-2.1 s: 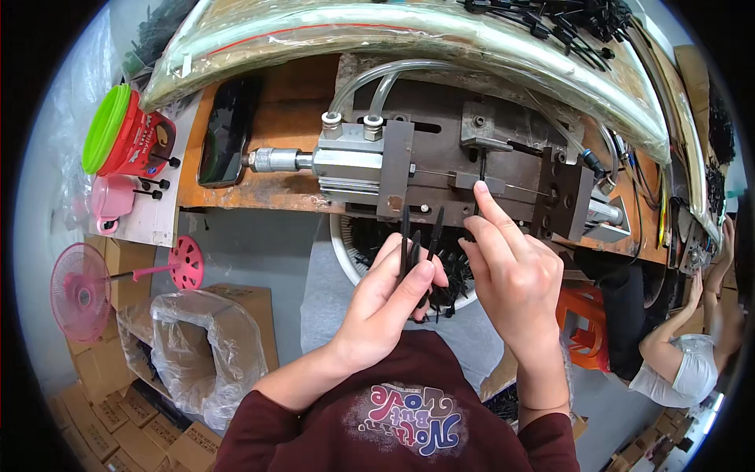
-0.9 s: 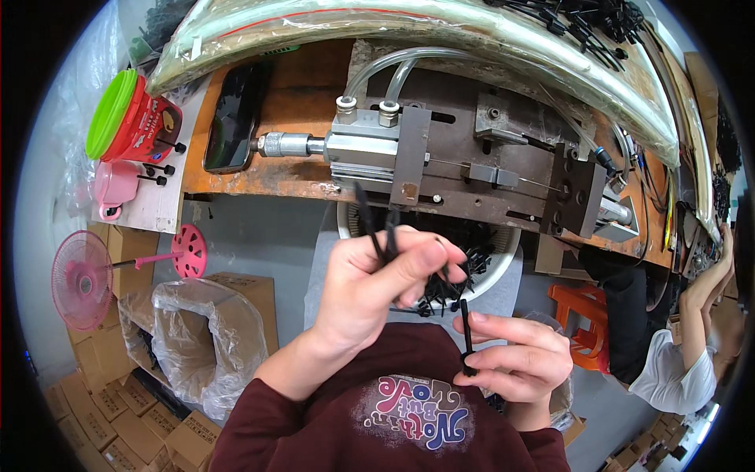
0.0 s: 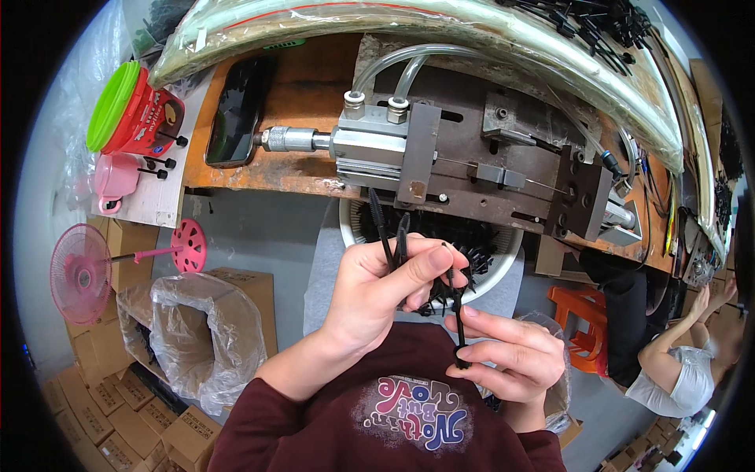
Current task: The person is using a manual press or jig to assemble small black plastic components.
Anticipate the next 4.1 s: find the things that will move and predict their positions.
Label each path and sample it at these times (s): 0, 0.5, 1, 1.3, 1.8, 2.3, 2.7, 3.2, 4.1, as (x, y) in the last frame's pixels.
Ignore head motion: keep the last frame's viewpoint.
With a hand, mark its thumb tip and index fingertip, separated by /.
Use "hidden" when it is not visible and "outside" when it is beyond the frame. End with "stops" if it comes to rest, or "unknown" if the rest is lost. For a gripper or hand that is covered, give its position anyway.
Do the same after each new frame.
bunch of black plastic wands: (393, 242) (405, 253) (415, 252) (412, 263) (417, 276) (425, 275) (420, 276) (428, 263) (420, 246)
black plastic wand: (459, 327) (459, 318) (491, 272) (498, 198) (499, 184) hidden hidden hidden hidden
black plastic wand: hidden hidden hidden hidden hidden (455, 259) (499, 196) (500, 182) hidden
left hand: (439, 253)/(453, 264) (448, 265)/(460, 276) (453, 261)/(468, 256) (407, 228)/(456, 268) (365, 211)/(461, 277) (409, 231)/(475, 283) (405, 219)/(466, 264) (447, 263)/(471, 260) (439, 258)/(462, 225)
right hand: (449, 370)/(460, 348) (442, 372)/(461, 346) (467, 321)/(487, 298) (485, 246)/(495, 234) (487, 236)/(496, 221) (433, 332)/(432, 311) (487, 249)/(499, 234) (491, 237)/(498, 222) (494, 255)/(501, 238)

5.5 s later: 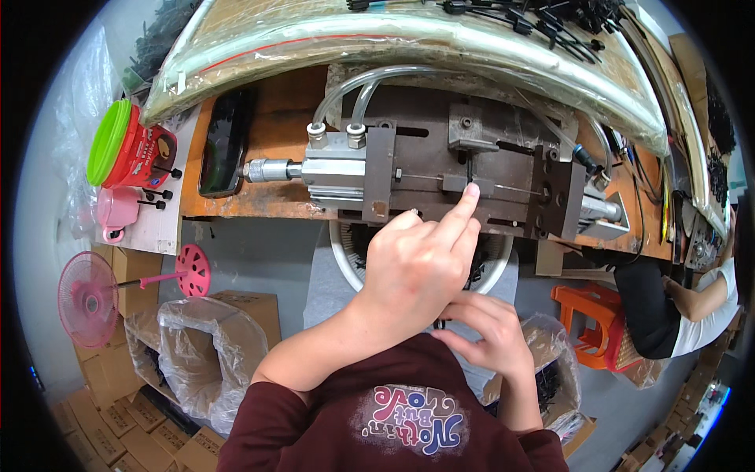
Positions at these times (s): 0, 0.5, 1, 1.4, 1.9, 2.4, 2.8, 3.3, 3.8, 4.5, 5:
bunch of black plastic wands: (470, 175) (468, 194) hidden hidden hidden hidden hidden hidden hidden hidden hidden
left hand: (460, 246)/(463, 228) (384, 283)/(380, 283) (401, 318)/(413, 294) (396, 279)/(405, 260) (306, 318)/(294, 306) (316, 414)/(313, 415) (305, 304)/(308, 298) (376, 338)/(383, 333) (390, 320)/(400, 309) (392, 311)/(392, 309) (383, 311)/(394, 303)
right hand: (442, 334)/(450, 318) (477, 302)/(471, 273) (434, 315)/(425, 283) (413, 277)/(417, 238) (419, 260)/(434, 215) (445, 298)/(466, 256) (456, 446)/(478, 450) outside outside unknown

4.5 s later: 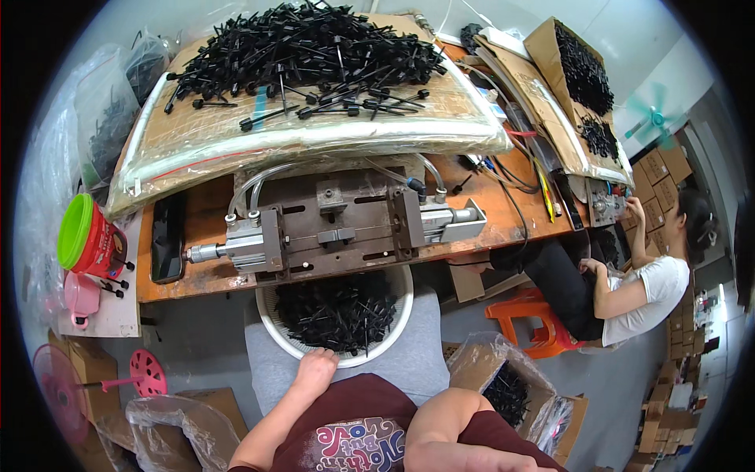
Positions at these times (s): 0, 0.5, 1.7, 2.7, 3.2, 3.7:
bunch of black plastic wands: hidden hidden hidden (400, 98) (400, 94) (432, 103)
left hand: (331, 367)/(332, 366) (324, 370)/(331, 360) (314, 368)/(320, 357) (324, 375)/(335, 360) (326, 372)/(338, 355) (338, 314)/(323, 277)

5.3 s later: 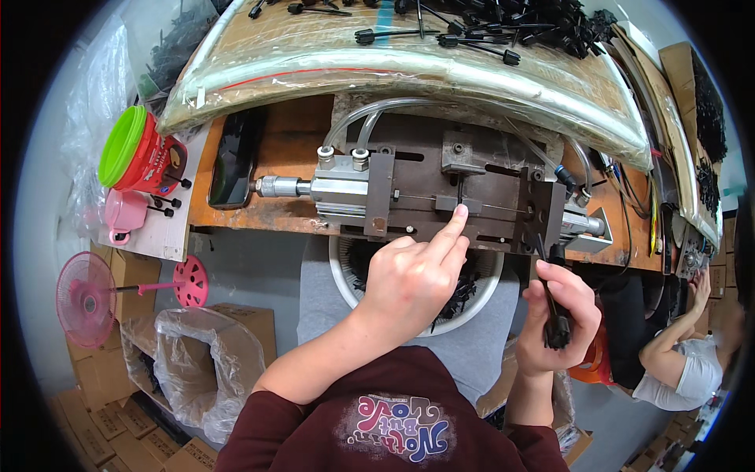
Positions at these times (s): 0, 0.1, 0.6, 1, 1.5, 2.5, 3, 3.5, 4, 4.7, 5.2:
bunch of black plastic wands: (554, 304) (551, 300) (532, 265) (559, 294) (555, 300) (509, 285) (540, 282) (555, 296) (503, 276) (566, 273) (493, 249)
black plastic wand: hidden hidden (473, 285) (460, 204) (461, 203) (455, 226) hidden hidden hidden hidden hidden
black plastic wand: hidden hidden hidden hidden hidden (501, 308) (460, 202) (461, 201) hidden hidden hidden
black plastic wand: hidden hidden hidden hidden hidden hidden hidden (561, 295) (501, 299) (461, 199) (460, 211)
left hand: (453, 261)/(456, 244) (453, 262)/(455, 244) (465, 338)/(472, 297) (453, 265)/(458, 244) (453, 264)/(457, 246) (489, 339)/(499, 302) (448, 270)/(453, 247) (451, 267)/(454, 243) (471, 319)/(490, 287) (451, 265)/(456, 245) (446, 281)/(454, 263)
right hand: (528, 284)/(560, 286) (530, 282)/(555, 285) (509, 272)/(516, 268) (538, 287)/(559, 290) (543, 303)/(562, 297) (497, 293)/(501, 272) (530, 286)/(542, 279) (570, 294)/(573, 284) (547, 278)/(541, 240) (607, 316)/(588, 256) (477, 294)/(488, 275)

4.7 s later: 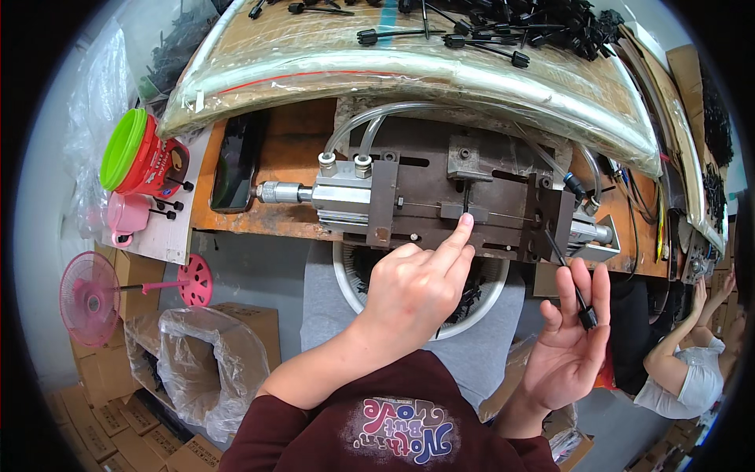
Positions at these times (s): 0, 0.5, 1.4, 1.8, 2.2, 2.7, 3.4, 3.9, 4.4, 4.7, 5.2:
bunch of black plastic wands: (572, 283) (499, 258) hidden hidden hidden hidden hidden hidden hidden hidden hidden
bunch of black plastic wands: hidden hidden hidden hidden hidden hidden hidden (486, 43) (512, 49) (586, 29) (530, 189)
left hand: (455, 272)/(461, 253) (450, 289)/(459, 271) (449, 350)/(461, 324) (429, 342)/(437, 322) (435, 335)/(440, 320) (436, 333)/(441, 318) (433, 351)/(439, 339) (427, 356)/(433, 346) (426, 355)/(432, 344) (428, 348)/(439, 337) (475, 262)/(472, 197)
right hand: (612, 328)/(595, 266) (482, 304)/(493, 285) (467, 259)/(467, 234) (452, 288)/(454, 270) (459, 291)/(451, 251) (559, 73)/(562, 52) (504, 60)/(503, 36) (517, 56)/(496, 34) (524, 48)/(510, 32) (556, 16)/(547, 9) (526, 184)/(515, 147)

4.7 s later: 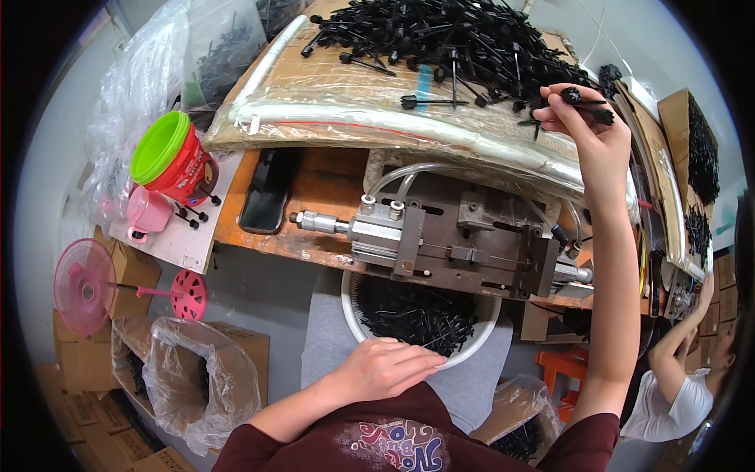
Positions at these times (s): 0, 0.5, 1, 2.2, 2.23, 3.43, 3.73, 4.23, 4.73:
bunch of black plastic wands: (578, 106) (523, 236) (505, 296) (524, 317) (525, 318) (517, 313) (499, 300) (469, 253) (470, 248)
black plastic wand: hidden hidden (483, 269) (469, 250) (469, 250) hidden hidden hidden hidden
black plastic wand: hidden hidden hidden (509, 312) (510, 313) (469, 248) (470, 252) hidden hidden
left hand: (429, 371)/(439, 361) (479, 291)/(482, 240) (476, 317)/(485, 287) (456, 305)/(463, 288) (457, 306)/(463, 289) (455, 303)/(462, 288) (453, 310)/(461, 296) (441, 371)/(446, 348) (441, 377)/(445, 361)
right hand: (556, 97)/(550, 89) (520, 233)/(514, 204) (494, 284)/(498, 264) (500, 313)/(507, 306) (500, 313)/(507, 307) (478, 352)/(511, 335) (474, 331)/(491, 321) (457, 302)/(463, 292) (460, 291)/(475, 277)

